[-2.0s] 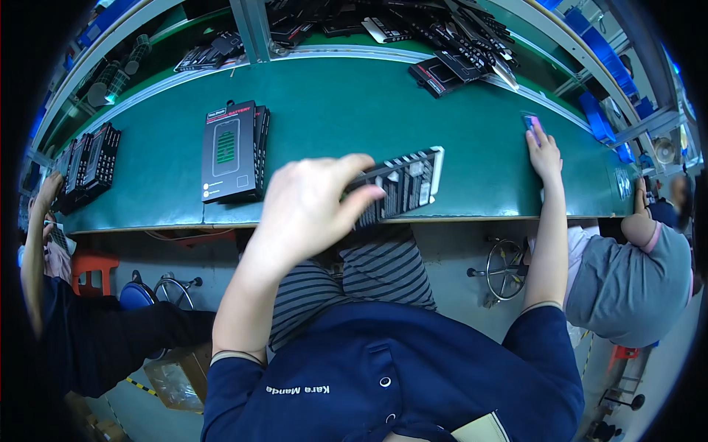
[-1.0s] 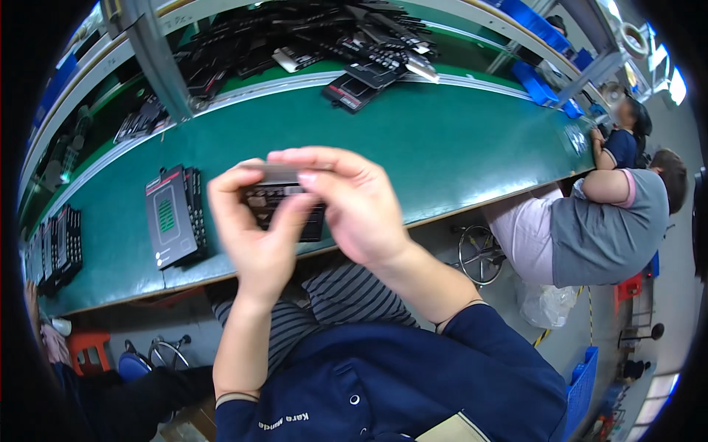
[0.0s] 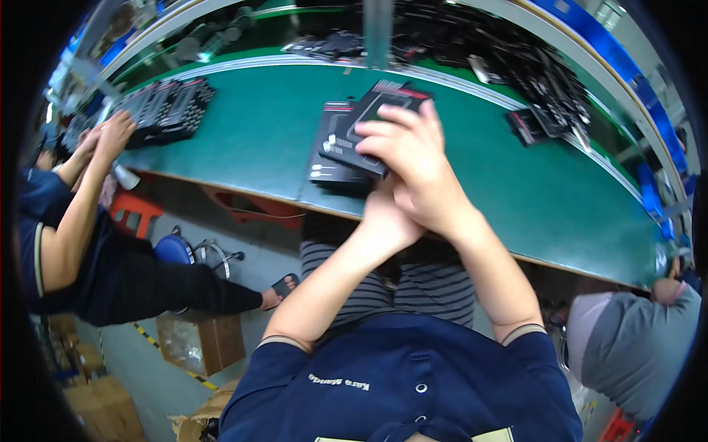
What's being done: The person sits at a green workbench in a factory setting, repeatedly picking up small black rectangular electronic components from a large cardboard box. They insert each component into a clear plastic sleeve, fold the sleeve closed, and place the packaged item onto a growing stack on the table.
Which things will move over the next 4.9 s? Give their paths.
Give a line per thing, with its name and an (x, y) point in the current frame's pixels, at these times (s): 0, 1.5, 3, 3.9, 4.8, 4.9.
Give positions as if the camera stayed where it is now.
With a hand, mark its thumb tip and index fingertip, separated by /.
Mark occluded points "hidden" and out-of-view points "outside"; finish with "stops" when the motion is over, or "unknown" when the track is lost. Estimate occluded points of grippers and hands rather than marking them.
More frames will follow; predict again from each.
black retail battery box: (371, 127) (195, 96) hidden hidden hidden hidden
stack of black retail boxes: (335, 160) (196, 118) stops
left hand: (436, 187)/(435, 148) (269, 123)/(257, 107) (305, 387)/(270, 381) (305, 388)/(281, 386) outside outside
right hand: (402, 171)/(373, 152) (409, 108)/(405, 106) (333, 160)/(314, 147) (324, 167)/(314, 141) (339, 141)/(319, 128) (338, 141)/(319, 128)

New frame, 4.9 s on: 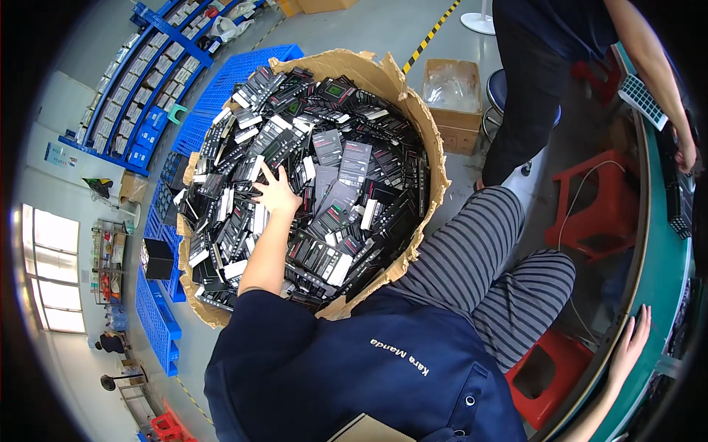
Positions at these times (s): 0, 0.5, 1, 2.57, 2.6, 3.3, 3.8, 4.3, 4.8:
bunch of black boxes with white flaps: (277, 144) (272, 147) (262, 149) (647, 382) (647, 382) hidden hidden hidden hidden
bunch of black boxes with green print: hidden hidden hidden hidden hidden (313, 160) (283, 151) (298, 140) (354, 233)
left hand: (300, 201)/(280, 167) (284, 201)/(272, 169) (276, 195)/(260, 164) (615, 349)/(638, 344) (611, 319)/(634, 309) (323, 169)/(293, 164) (279, 164)/(281, 138) (283, 152)/(288, 128) (351, 240)/(347, 233)
right hand: (635, 323)/(645, 307) (634, 324)/(645, 309) (634, 323)/(645, 307) (591, 389)/(591, 390) (602, 391)/(601, 391) (602, 353)/(629, 334) stops

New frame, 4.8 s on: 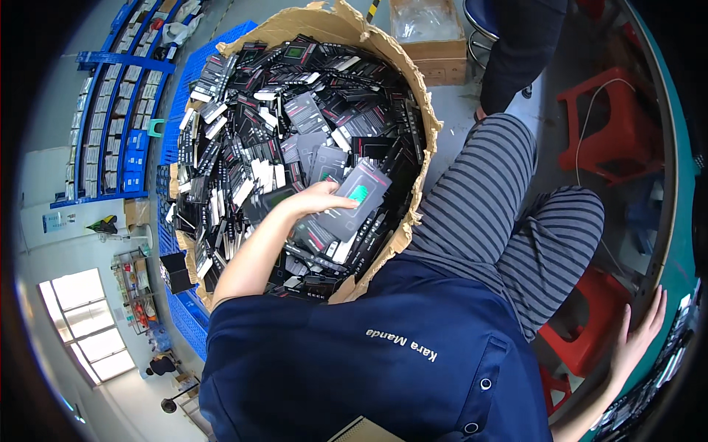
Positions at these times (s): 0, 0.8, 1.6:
bunch of black boxes with green print: (354, 197) (358, 203) (383, 188)
left hand: (352, 206)/(347, 198) (350, 216)/(339, 199) (385, 211)/(353, 170)

